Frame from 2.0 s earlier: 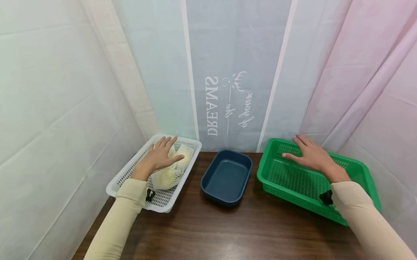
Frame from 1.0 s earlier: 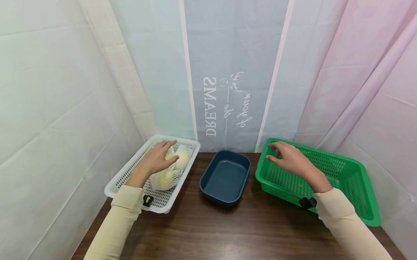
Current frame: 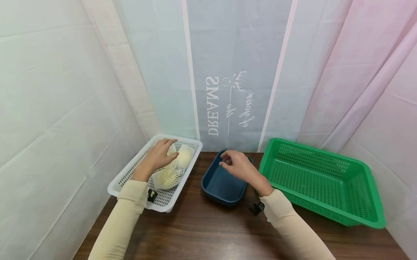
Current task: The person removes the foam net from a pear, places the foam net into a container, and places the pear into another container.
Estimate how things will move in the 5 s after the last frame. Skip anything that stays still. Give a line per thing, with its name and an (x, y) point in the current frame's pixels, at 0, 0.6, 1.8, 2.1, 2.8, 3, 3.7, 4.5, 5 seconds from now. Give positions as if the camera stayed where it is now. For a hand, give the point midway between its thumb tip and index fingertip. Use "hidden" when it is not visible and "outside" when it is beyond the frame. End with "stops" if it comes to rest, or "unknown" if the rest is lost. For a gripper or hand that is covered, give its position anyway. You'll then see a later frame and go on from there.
left hand: (179, 147) (177, 146) (173, 146) (172, 147) (173, 153) (173, 154) (174, 154) (174, 153) (177, 152)
right hand: (222, 162) (209, 165) (195, 166) (195, 165) (193, 166) (193, 166) (193, 167) (192, 168) (198, 163)

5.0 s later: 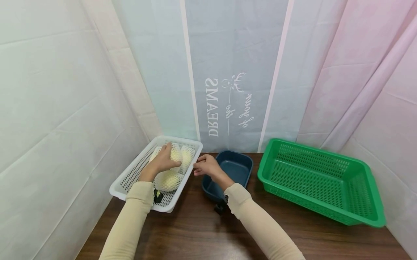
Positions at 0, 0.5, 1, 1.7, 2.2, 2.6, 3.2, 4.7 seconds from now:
yellow pear: (174, 156) (179, 155) (186, 153) (191, 152) (195, 151) (199, 151) (205, 155) (220, 174)
white foam net: (175, 155) (180, 155) (186, 152) (192, 151) (196, 151) (200, 151) (205, 155) (220, 174)
left hand: (177, 153) (182, 151) (190, 151) (196, 150) (201, 150) (205, 150) (209, 153) (225, 175)
right hand: (198, 164) (198, 160) (198, 157) (200, 155) (204, 154) (208, 154) (215, 156) (233, 175)

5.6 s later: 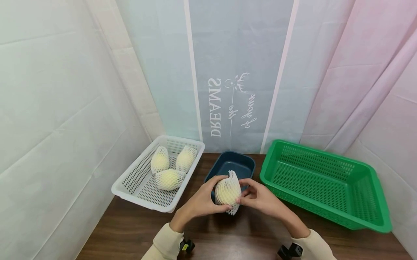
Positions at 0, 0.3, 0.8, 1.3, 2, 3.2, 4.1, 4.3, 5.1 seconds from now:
yellow pear: (227, 192) (229, 198) (230, 207) (232, 214) (232, 218) stops
white foam net: (229, 192) (230, 198) (231, 207) (233, 214) (233, 218) (234, 220) (234, 222) stops
left hand: (232, 193) (235, 199) (237, 210) (239, 218) stops
right hand: (240, 192) (241, 198) (242, 208) (244, 214) (243, 217) (247, 224) (236, 206) (232, 211) (235, 222)

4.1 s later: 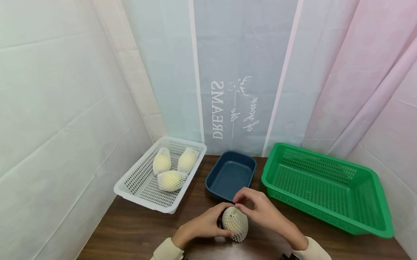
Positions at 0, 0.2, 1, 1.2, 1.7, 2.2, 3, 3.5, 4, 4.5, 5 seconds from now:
yellow pear: (235, 222) (235, 222) (236, 221) (236, 222) (237, 222) (237, 222) (237, 221) (238, 219) (238, 215) (239, 213) (240, 210)
right hand: (238, 207) (234, 213) (236, 224) (232, 227) (236, 223) (237, 224) (238, 225) (236, 221) (237, 219) (237, 217) (239, 213)

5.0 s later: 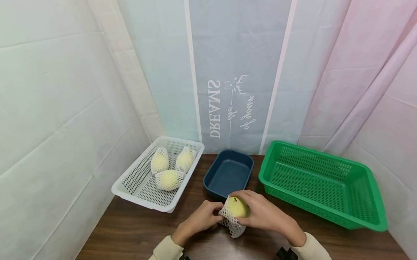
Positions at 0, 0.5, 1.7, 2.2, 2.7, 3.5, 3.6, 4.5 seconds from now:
yellow pear: (238, 208) (238, 205) (240, 196) (243, 191) (248, 185) (256, 175) (257, 174) (265, 167)
white foam net: (232, 220) (232, 218) (231, 212) (231, 209) (233, 206) (231, 199) (231, 198) (232, 190)
left hand: (229, 218) (231, 216) (228, 211) (228, 211) (228, 208) (227, 203) (227, 202) (228, 195)
right hand: (237, 211) (237, 208) (239, 197) (242, 191) (247, 184) (256, 175) (257, 174) (266, 165)

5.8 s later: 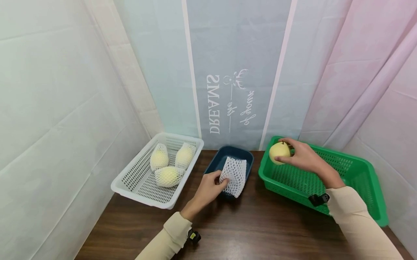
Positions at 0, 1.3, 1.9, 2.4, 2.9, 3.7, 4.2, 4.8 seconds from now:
white foam net: (233, 176) (233, 165) (232, 162) (232, 161) (232, 163) (231, 167) stops
left hand: (229, 183) (231, 171) (232, 167) (230, 167) (230, 167) (230, 172) stops
right hand: (281, 150) (288, 146) (287, 149) (289, 151) (287, 153) (286, 156) stops

